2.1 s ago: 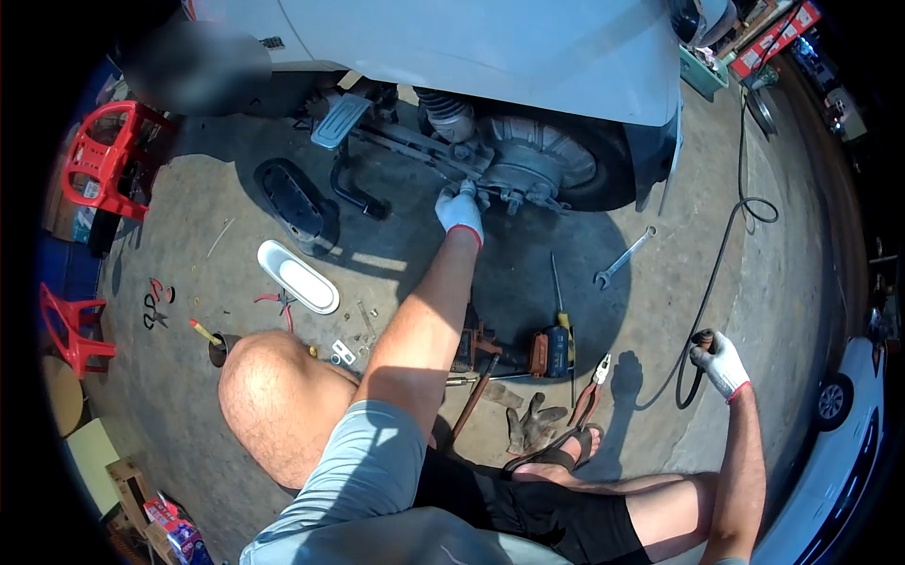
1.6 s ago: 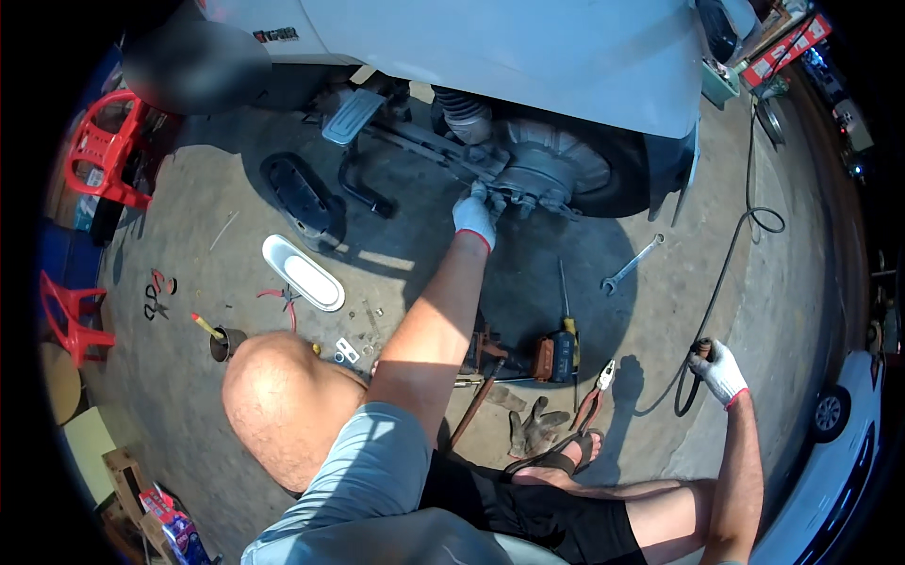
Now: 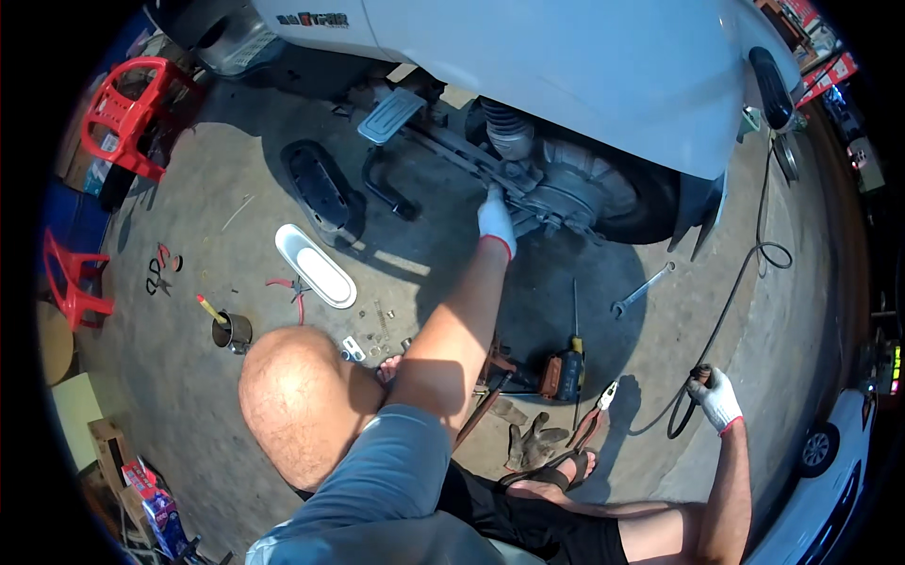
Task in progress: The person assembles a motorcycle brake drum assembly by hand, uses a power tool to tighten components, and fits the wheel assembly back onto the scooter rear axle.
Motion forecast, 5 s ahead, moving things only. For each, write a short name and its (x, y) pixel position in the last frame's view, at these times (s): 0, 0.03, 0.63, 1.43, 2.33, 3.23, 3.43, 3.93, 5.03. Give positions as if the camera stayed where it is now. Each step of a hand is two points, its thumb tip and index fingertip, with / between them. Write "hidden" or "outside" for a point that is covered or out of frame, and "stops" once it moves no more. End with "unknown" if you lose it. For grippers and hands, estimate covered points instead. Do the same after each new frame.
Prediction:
black air hose: (737, 285) (734, 281) (732, 280) (736, 282) (732, 287) (744, 286) (742, 285) (738, 279) (722, 297)
left hand: (492, 183)/(509, 185) (490, 181)/(508, 183) (491, 188)/(510, 192) (547, 222)/(544, 219) (534, 216)/(523, 210) (513, 217)/(508, 208) (513, 216)/(507, 205) (519, 233)/(516, 229) (529, 225)/(527, 228)
right hand: (690, 383)/(692, 374) (690, 383)/(693, 375) (689, 378)/(692, 370) (687, 380)/(690, 370) (691, 387)/(696, 378) (688, 385)/(695, 378) (686, 385)/(693, 377) (715, 374)/(723, 363) (784, 376)/(785, 373)

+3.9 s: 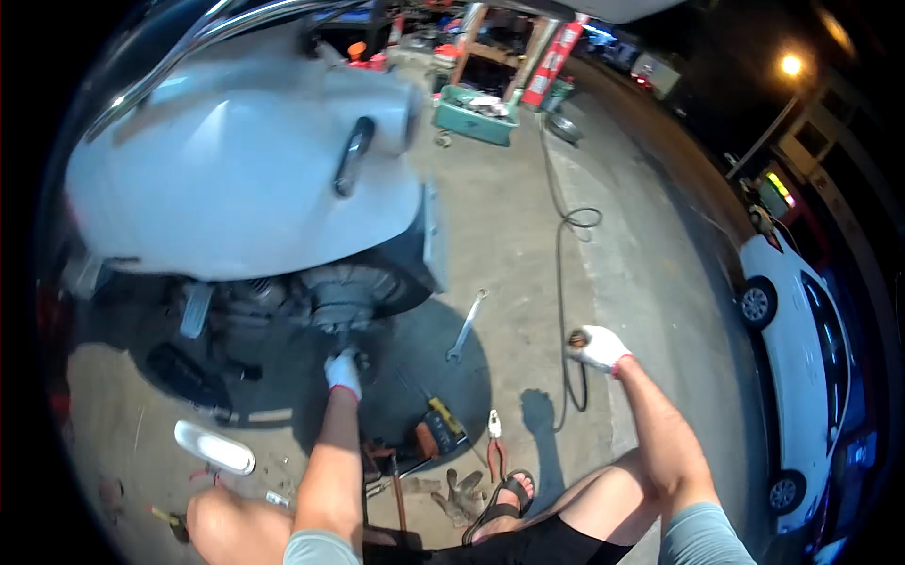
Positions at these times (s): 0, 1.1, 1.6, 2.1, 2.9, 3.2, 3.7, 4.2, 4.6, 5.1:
black air hose: (559, 268) (571, 287) (595, 293) (572, 286) (553, 221) stops
left hand: (353, 346)/(349, 344) (349, 337)/(354, 339) (358, 330)/(361, 336) (352, 323)/(357, 325) (337, 328)/(342, 328) (333, 335)/(338, 338) (335, 370)/(339, 374) (347, 374)/(352, 378) (350, 369)/(355, 372) (347, 366)/(352, 370)
right hand: (570, 354)/(576, 340) (656, 305)/(656, 302) (516, 227)/(512, 216) (454, 233)/(448, 229) (454, 227)/(450, 230) (467, 233)/(463, 235) (450, 241)/(451, 225) stops

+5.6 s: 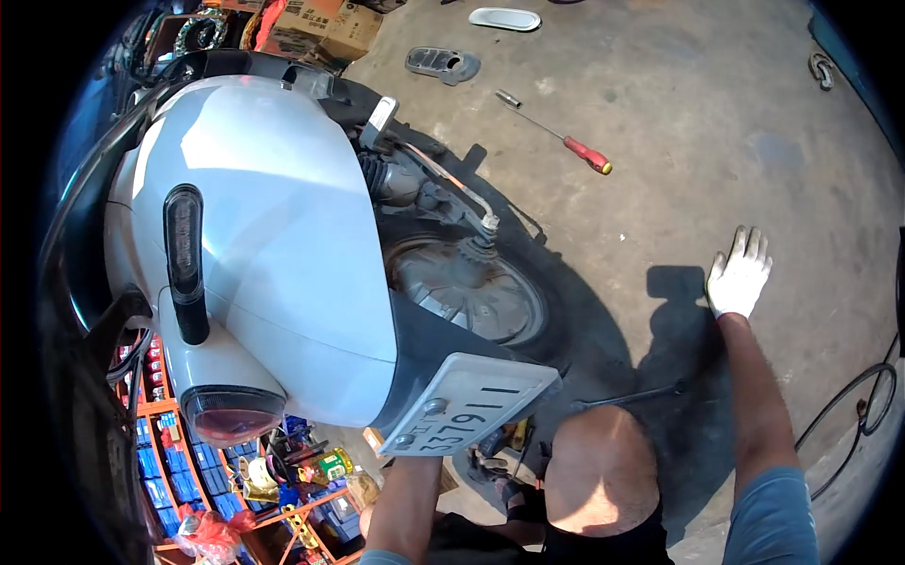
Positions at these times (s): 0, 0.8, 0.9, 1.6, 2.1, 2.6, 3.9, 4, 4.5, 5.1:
scooter rear wheel with hub motor: (467, 292) (467, 292) (467, 292) (467, 292) (467, 292) hidden (460, 289) (451, 300) (485, 276) (481, 283)
left hand: (424, 357)/(438, 355) (421, 362)/(437, 359) (422, 363)/(437, 360) (423, 360)/(438, 358) (419, 350)/(434, 346) (445, 322)/(459, 317) (443, 342)/(450, 331) (439, 334)/(446, 320) (452, 315)/(463, 313) (452, 325)/(456, 327)
right hand: (726, 256)/(746, 227) (726, 255)/(745, 228) (727, 255)/(746, 227) (728, 254)/(746, 227) (729, 252)/(746, 226) (747, 267)/(757, 244) (619, 282)/(612, 290) (601, 284)/(594, 294) (628, 267)/(623, 274) (632, 323)/(634, 317)

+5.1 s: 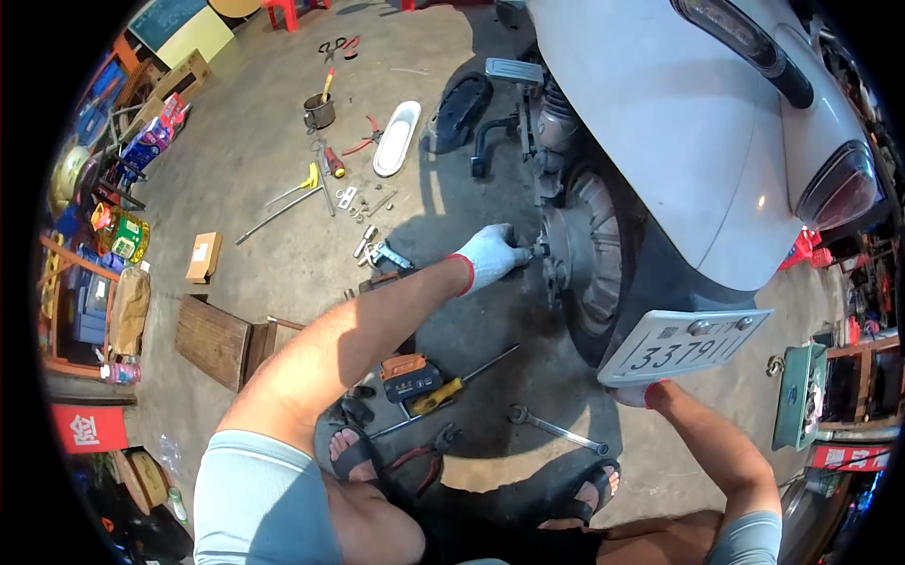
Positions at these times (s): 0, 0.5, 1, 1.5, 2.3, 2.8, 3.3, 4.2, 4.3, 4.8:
left hand: (532, 252)/(519, 255) (540, 251)/(531, 252) (500, 247)/(495, 246) (521, 261)/(516, 262) (543, 255)/(535, 240) (543, 252)/(537, 246) (522, 287)/(518, 283) (545, 242)/(554, 260) (545, 246)/(555, 263) (557, 251)/(553, 253)
right hand: (611, 380)/(604, 377) (634, 352)/(618, 348) stops

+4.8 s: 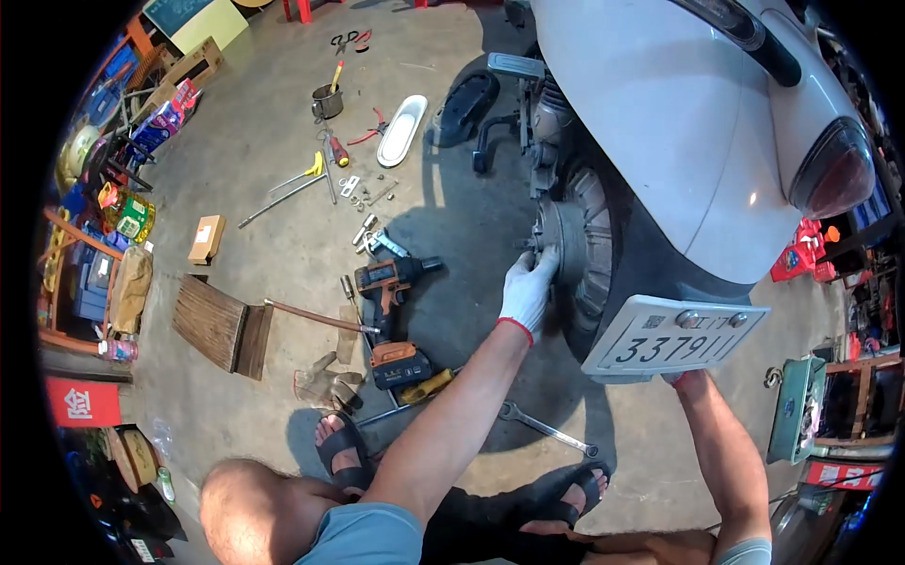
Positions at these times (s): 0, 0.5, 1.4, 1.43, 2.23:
grey metal drum brake assembly: (561, 243) (558, 241) (562, 226) (563, 223) (570, 230)
left hand: (552, 245)/(550, 248) (550, 250)/(552, 249) (552, 216)/(553, 227) (553, 212)/(557, 224) (565, 231)/(560, 231)

